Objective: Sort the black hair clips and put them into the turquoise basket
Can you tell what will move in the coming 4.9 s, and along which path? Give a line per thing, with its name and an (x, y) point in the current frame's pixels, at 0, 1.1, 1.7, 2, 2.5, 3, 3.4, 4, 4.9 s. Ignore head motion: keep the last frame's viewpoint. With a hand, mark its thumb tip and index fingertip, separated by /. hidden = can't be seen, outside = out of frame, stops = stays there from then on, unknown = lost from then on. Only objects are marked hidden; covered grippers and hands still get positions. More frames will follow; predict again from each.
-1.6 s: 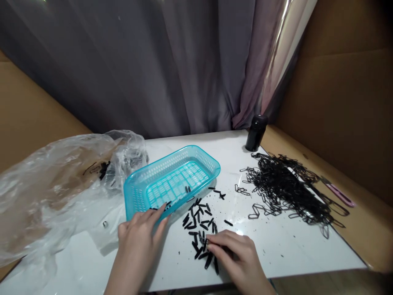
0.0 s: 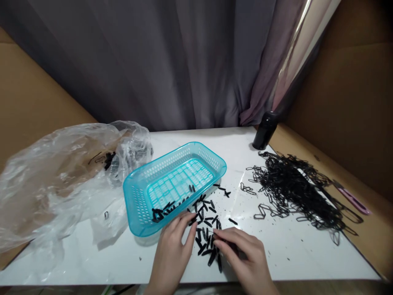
small black craft knife: (227, 241) (236, 240) (238, 241) (240, 239) (238, 240) (236, 239) (234, 239) (225, 241) (224, 241)
black hair clip: (193, 220) (216, 235) (216, 234) (210, 231) (160, 210) hidden hidden hidden hidden
black hair clip: hidden hidden hidden hidden (194, 223) (194, 222) (200, 227) (206, 228) (205, 228)
left hand: (193, 224)/(197, 216) (217, 236)/(211, 231) (217, 237)/(221, 234) (210, 233)/(215, 228) (163, 219)/(157, 203) (189, 225)/(192, 227) (196, 227)/(194, 232) (200, 228)/(191, 240) (199, 228)/(188, 246)
right hand: (217, 243)/(212, 237) (224, 237)/(220, 233) (226, 237)/(222, 235) (228, 234)/(223, 232) (225, 235)/(221, 233) (224, 236)/(220, 232) (223, 237)/(218, 233) (217, 236)/(209, 235) (218, 236)/(209, 235)

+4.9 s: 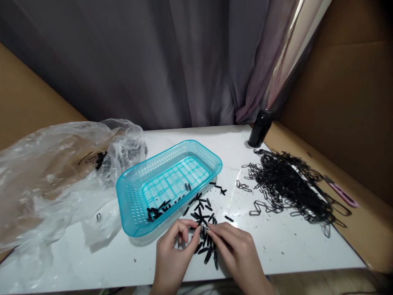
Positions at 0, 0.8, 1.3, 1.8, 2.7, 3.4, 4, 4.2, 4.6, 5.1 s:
black hair clip: (201, 226) (199, 228) (199, 226) (199, 227) (197, 229) (159, 220) hidden hidden hidden hidden
left hand: (195, 227)/(184, 245) (196, 229)/(185, 248) (196, 228)/(186, 244) (195, 228)/(188, 247) (195, 229)/(187, 253) (160, 231)/(156, 234) (192, 236)/(195, 235) (195, 237)/(192, 238) (193, 231)/(193, 236) (193, 234)/(192, 236)

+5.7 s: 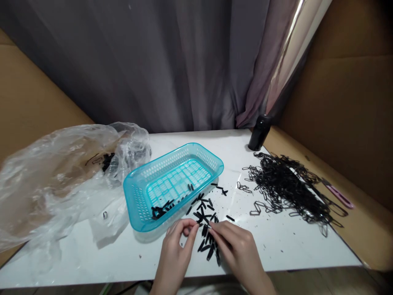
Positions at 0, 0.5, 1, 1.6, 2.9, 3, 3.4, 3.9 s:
small black craft knife: (222, 238) (220, 238) (220, 239) (218, 245) (219, 239) stops
right hand: (216, 233)/(207, 230) (215, 233)/(205, 229) (214, 233)/(205, 230) (211, 242)/(201, 242) (213, 235)/(205, 234) (214, 235)/(205, 234) (213, 236)/(204, 236) (213, 234)/(205, 233)

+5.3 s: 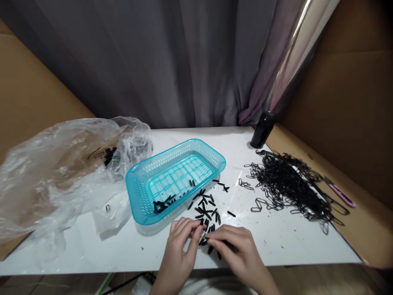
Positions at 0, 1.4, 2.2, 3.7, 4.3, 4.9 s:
black hair clip: (203, 227) (204, 233) (205, 235) (202, 231) (203, 232) (161, 203)
left hand: (201, 228)/(204, 232) (202, 230)/(200, 247) (203, 232)/(204, 246) (199, 231)/(197, 244) (200, 230)/(199, 245) (161, 211)/(161, 211)
right hand: (213, 240)/(203, 241) (216, 238)/(206, 233) (217, 237)/(208, 231) (216, 237)/(205, 232) (215, 237)/(205, 233) (215, 232)/(208, 229)

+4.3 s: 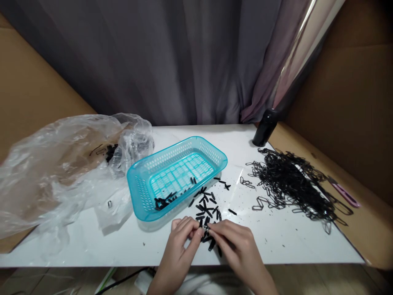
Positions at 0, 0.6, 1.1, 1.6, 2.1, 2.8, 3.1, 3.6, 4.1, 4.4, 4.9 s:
small black craft knife: (222, 236) (223, 233) (223, 233) (222, 235) (226, 233) (227, 232) (227, 231) (228, 232) (228, 232) (228, 232) (223, 236)
black hair clip: (203, 229) (162, 200) hidden hidden hidden hidden hidden hidden hidden hidden hidden
black hair clip: hidden (194, 224) (194, 224) (198, 220) (205, 225) (204, 225) (203, 225) (205, 225) (206, 224) (208, 227) (204, 226)
left hand: (201, 227)/(199, 242) (162, 208)/(162, 208) (190, 231)/(191, 230) (193, 223)/(193, 226) (201, 228)/(199, 231) (199, 225)/(189, 236) (200, 226)/(188, 236) (202, 226)/(191, 238) (203, 229)/(205, 223) (204, 231)/(204, 236) (200, 227)/(199, 234)
right hand: (216, 234)/(206, 230) (216, 230)/(209, 226) (215, 230)/(208, 227) (214, 232)/(206, 228) (216, 231)/(209, 224) (218, 229)/(211, 227) (217, 228)/(211, 222) (218, 227)/(210, 227) stops

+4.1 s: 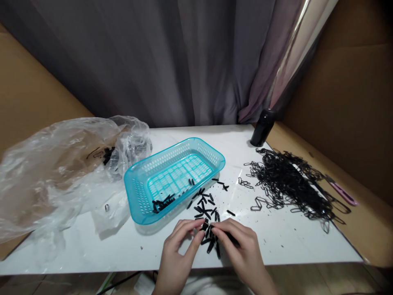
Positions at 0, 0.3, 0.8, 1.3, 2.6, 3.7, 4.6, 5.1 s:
small black craft knife: (227, 234) (226, 234) (222, 238) (221, 238) stops
left hand: (201, 232)/(203, 225) (202, 233)/(202, 238) (198, 229)/(198, 237) (198, 230)/(199, 238) (198, 230)/(199, 238) (197, 232)/(196, 240) (198, 231)/(197, 239) (201, 233)/(198, 246)

